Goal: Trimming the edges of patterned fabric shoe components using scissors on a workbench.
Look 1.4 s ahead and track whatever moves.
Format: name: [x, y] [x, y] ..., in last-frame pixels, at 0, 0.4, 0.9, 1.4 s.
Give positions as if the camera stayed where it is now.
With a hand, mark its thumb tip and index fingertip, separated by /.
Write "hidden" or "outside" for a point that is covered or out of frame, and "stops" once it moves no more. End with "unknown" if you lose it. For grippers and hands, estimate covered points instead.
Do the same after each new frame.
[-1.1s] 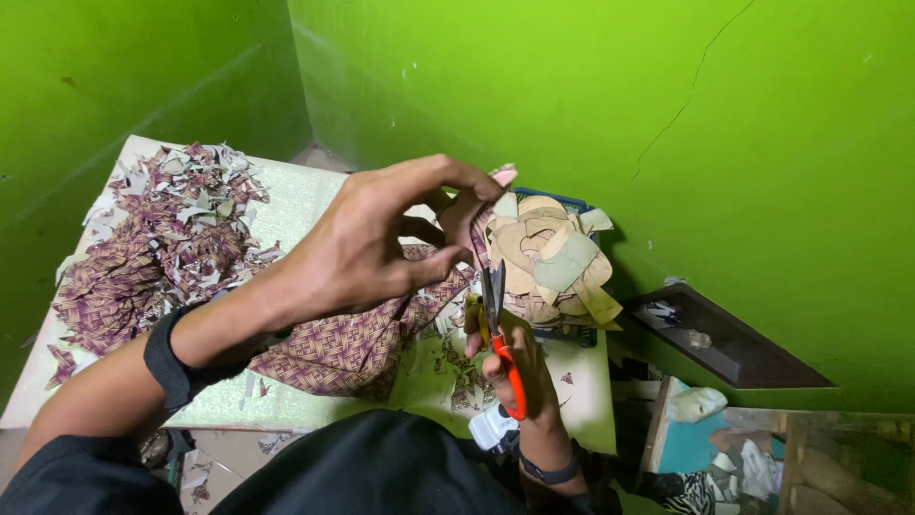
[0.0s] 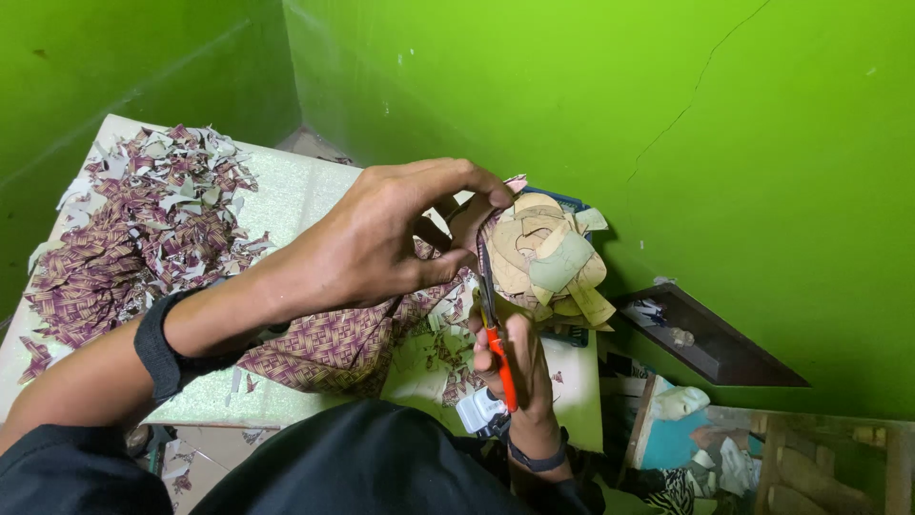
left hand: [467, 255]/[500, 197] [469, 256]/[501, 197] [469, 277]/[506, 223] [472, 266]/[508, 219]
right hand: [477, 348]/[488, 336] [485, 361]/[484, 343] [493, 371]/[478, 343] [508, 346]/[487, 322]

